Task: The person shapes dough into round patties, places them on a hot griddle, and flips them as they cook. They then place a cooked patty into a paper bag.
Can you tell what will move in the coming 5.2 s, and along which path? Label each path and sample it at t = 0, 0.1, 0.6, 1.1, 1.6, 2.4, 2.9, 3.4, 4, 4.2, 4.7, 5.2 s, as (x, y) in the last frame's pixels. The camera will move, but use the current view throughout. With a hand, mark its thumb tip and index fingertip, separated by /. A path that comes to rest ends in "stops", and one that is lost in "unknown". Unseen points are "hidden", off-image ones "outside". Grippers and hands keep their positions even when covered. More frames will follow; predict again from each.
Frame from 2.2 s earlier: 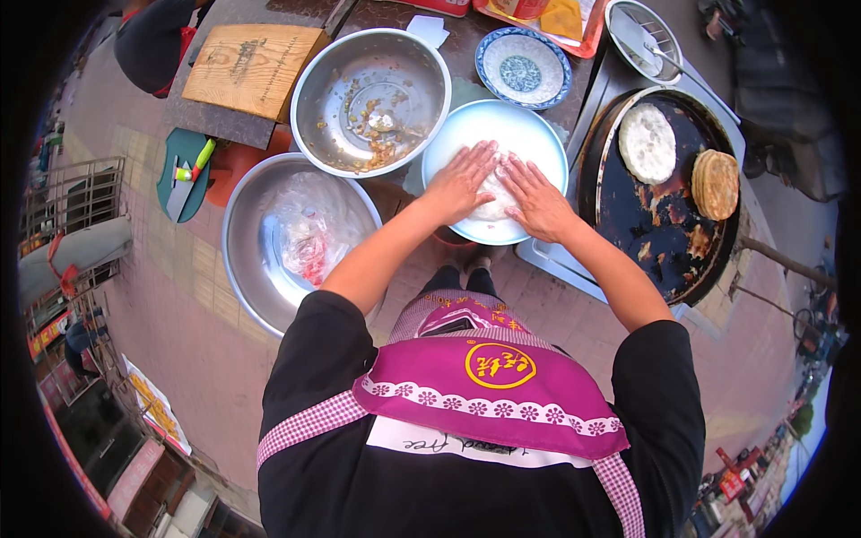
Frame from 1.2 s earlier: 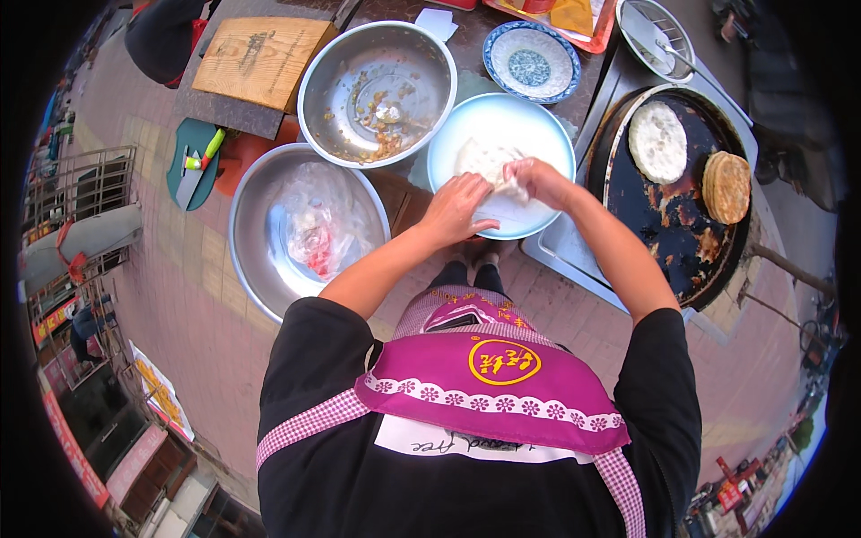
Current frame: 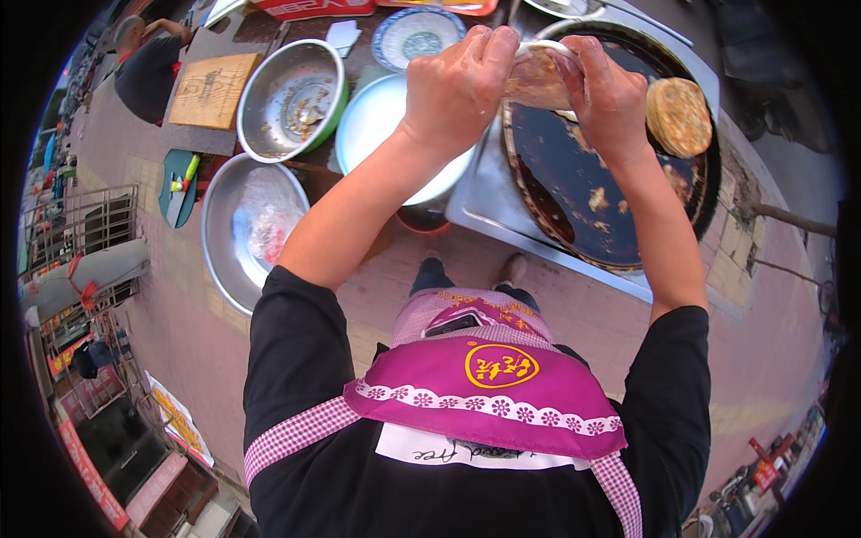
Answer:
raw stuffed dough patty: (541, 75) (596, 110) (608, 213) (590, 181) (584, 185) (587, 192) (594, 195) (593, 190) (599, 194) stops
left hand: (513, 59)/(500, 48) (577, 98)/(567, 89) (601, 190)/(591, 179) (557, 214)/(572, 199) (552, 225)/(567, 210) (559, 211)/(565, 196) (564, 214)/(567, 201) (559, 219)/(575, 198) (564, 204)/(573, 186) (564, 217)/(578, 203) (567, 215)/(572, 204) (568, 209)/(577, 196)
right hand: (550, 59)/(565, 47) (604, 92)/(619, 82) (612, 177)/(619, 165) (612, 209)/(605, 200) (598, 205)/(593, 195) (610, 181)/(604, 166) (605, 190)/(596, 181) (612, 177)/(609, 165) (606, 171)/(595, 164) (608, 173)/(595, 167) (633, 186)/(624, 177) (615, 180)/(607, 165)

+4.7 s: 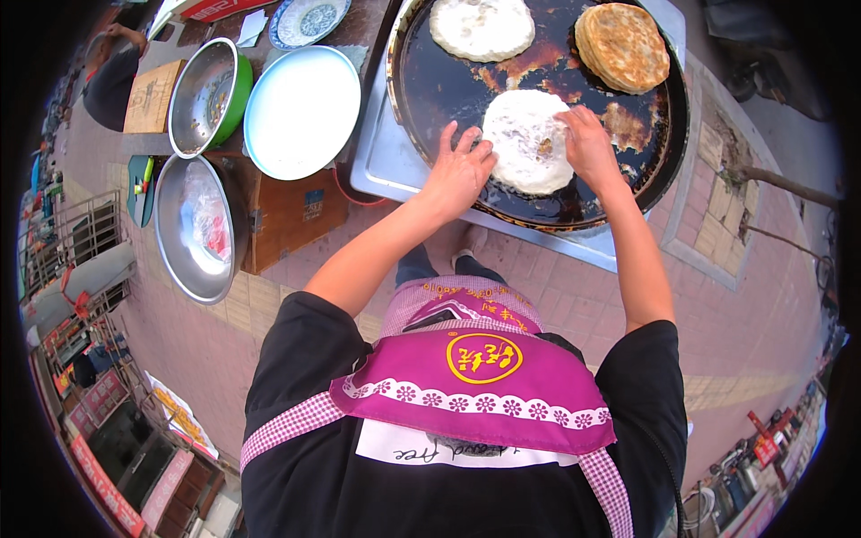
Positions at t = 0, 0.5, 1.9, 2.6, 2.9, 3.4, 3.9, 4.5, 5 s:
left hand: (483, 168)/(491, 156) (482, 162)/(494, 146) (480, 183)/(502, 167) (469, 170)/(494, 151) (461, 171)/(486, 152) (478, 158)/(492, 137) (477, 172)/(496, 148) (474, 157)/(485, 140) (483, 172)/(497, 157)
right hand: (569, 130)/(557, 120) (545, 125)/(533, 108) (523, 120)/(502, 103) (517, 122)/(497, 113) (567, 138)/(548, 126) (557, 143)/(548, 130) (518, 110)/(502, 98) (542, 101)/(522, 96) (521, 110)/(499, 96)

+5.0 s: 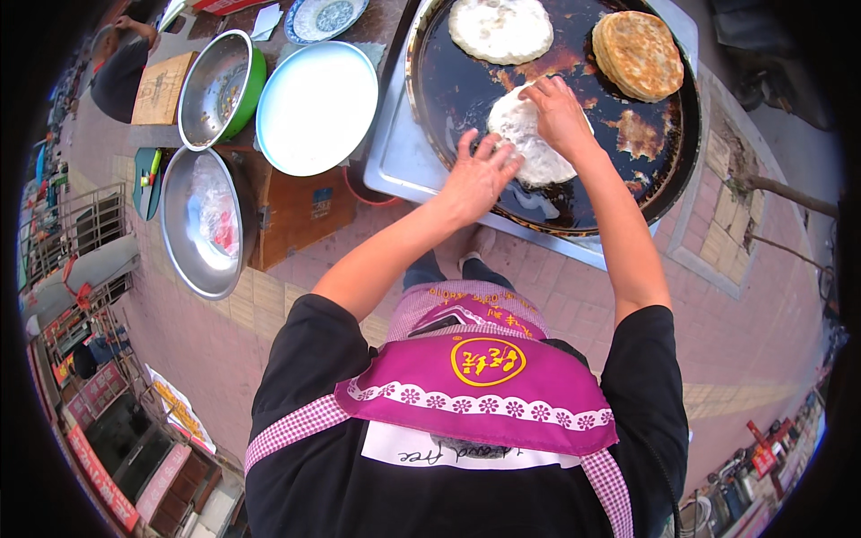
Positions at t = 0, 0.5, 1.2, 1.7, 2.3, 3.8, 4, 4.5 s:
left hand: (499, 175)/(513, 161) (482, 166)/(511, 143) (480, 154)/(507, 132) (477, 169)/(504, 162) (483, 162)/(508, 150) (526, 152)/(527, 144) (530, 144)/(531, 136) (539, 119)/(544, 117)
right hand: (537, 114)/(516, 100) (567, 111)/(548, 100) (535, 122)/(511, 111) (554, 183)/(545, 173) (559, 159)/(558, 153) (531, 168)/(539, 153) (544, 158)/(551, 153) (560, 139)/(566, 140)

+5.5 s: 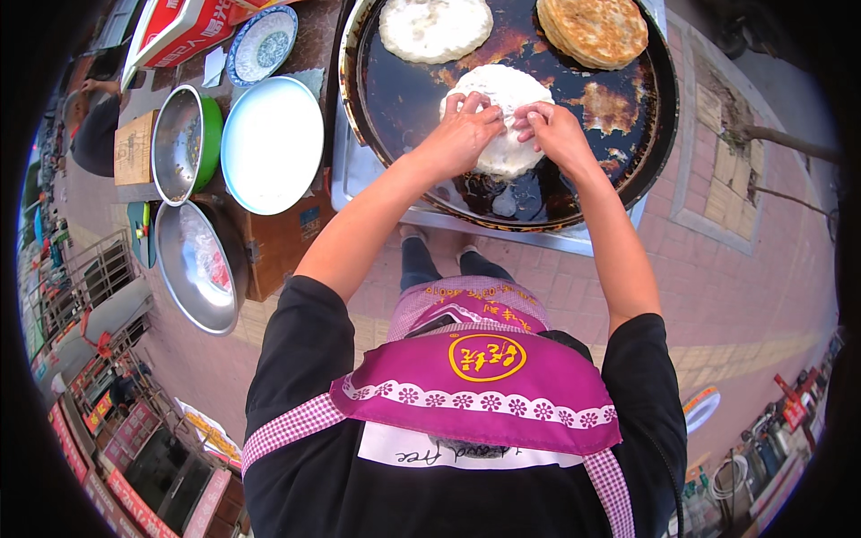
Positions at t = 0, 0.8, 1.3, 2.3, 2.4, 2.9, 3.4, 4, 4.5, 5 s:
raw stuffed dough patty: (504, 118) (506, 117) (502, 114) (498, 111) (497, 112) (497, 109) (499, 110) (497, 112) (490, 115) (488, 130)
left hand: (475, 141)/(499, 133) (470, 137)/(495, 125) (465, 147)/(495, 130) (459, 143)/(484, 125) (463, 132)/(479, 121) (474, 131)/(493, 123) (489, 128)/(505, 121) (450, 136)/(470, 126) (464, 144)/(478, 137) (449, 160)/(472, 151)
right hand: (529, 115)/(518, 116) (527, 126)/(521, 132) (531, 119)/(520, 120) (538, 102)/(533, 91) (541, 108)/(539, 99) (509, 121)/(519, 117) (525, 111)/(533, 108) (534, 96)/(527, 100) (523, 88)/(522, 71) (508, 100)/(481, 87)

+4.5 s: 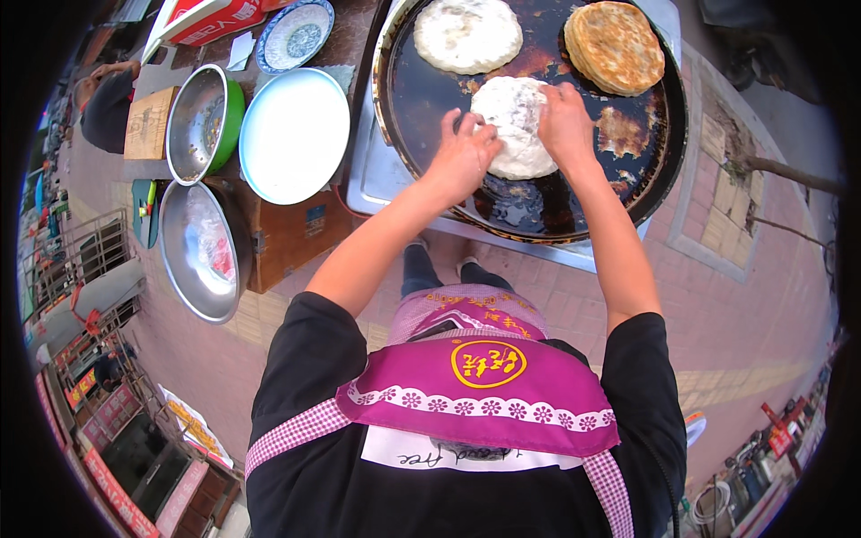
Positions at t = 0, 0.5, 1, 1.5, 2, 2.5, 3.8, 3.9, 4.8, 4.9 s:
raw stuffed dough patty: (518, 128) (516, 141) (523, 147) (525, 151) (528, 156) (517, 152) (530, 146) stops
left hand: (484, 154)/(497, 149) (468, 168)/(491, 161) (476, 163)/(487, 159) (490, 179)/(504, 172) (485, 180)/(504, 170) (461, 176)/(484, 167) (262, 88)/(259, 81) (215, 116)/(210, 114) (175, 139)/(195, 103) (169, 141)/(185, 104)
right hand: (544, 106)/(544, 90) (529, 116)/(505, 101) (564, 153)/(538, 137) (554, 166)/(531, 151) (569, 175)/(549, 168) (561, 174)/(549, 163) (364, 74)/(370, 72) (268, 93)/(272, 86) (187, 147)/(193, 143) (192, 148)/(198, 142)

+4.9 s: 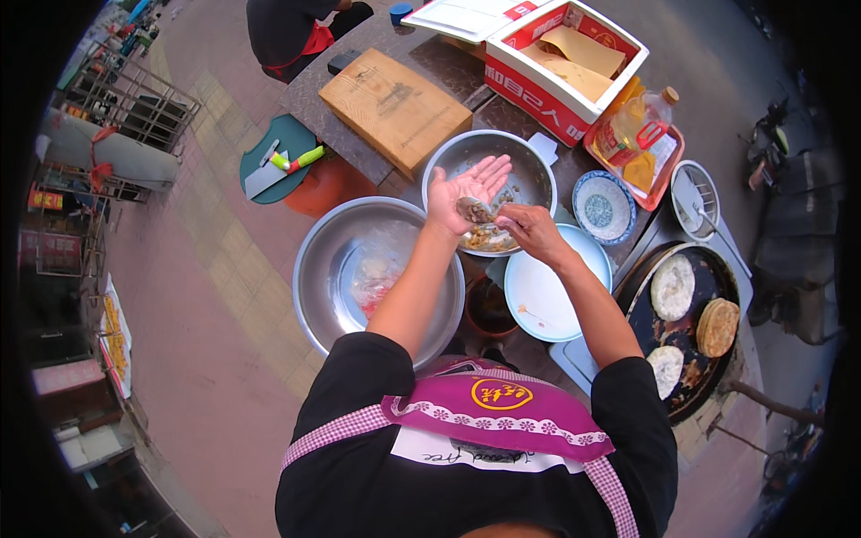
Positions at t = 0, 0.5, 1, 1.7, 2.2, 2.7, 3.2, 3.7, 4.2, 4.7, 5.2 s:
metal spoon: (478, 211) (494, 191) (507, 183) (458, 198) (491, 181) (473, 190) (492, 182) (489, 200) (491, 204) (500, 199) (502, 194)
left hand: (438, 163)/(494, 157) (424, 174)/(472, 168) (430, 180)/(483, 184) (477, 212)/(485, 193) (477, 217)/(476, 192) (481, 227)/(481, 191) (473, 220)/(478, 199) (487, 196)/(484, 196) (476, 201)/(477, 204) (482, 205)/(483, 195) (466, 215)/(487, 208)
right hand: (498, 223)/(500, 220) (512, 205)/(517, 203) (519, 193)/(523, 195) (484, 206)/(480, 203) (500, 193)/(504, 197) (489, 202)/(490, 205) (503, 196)/(507, 202) (492, 202)/(495, 204) (515, 213)/(524, 216) stops

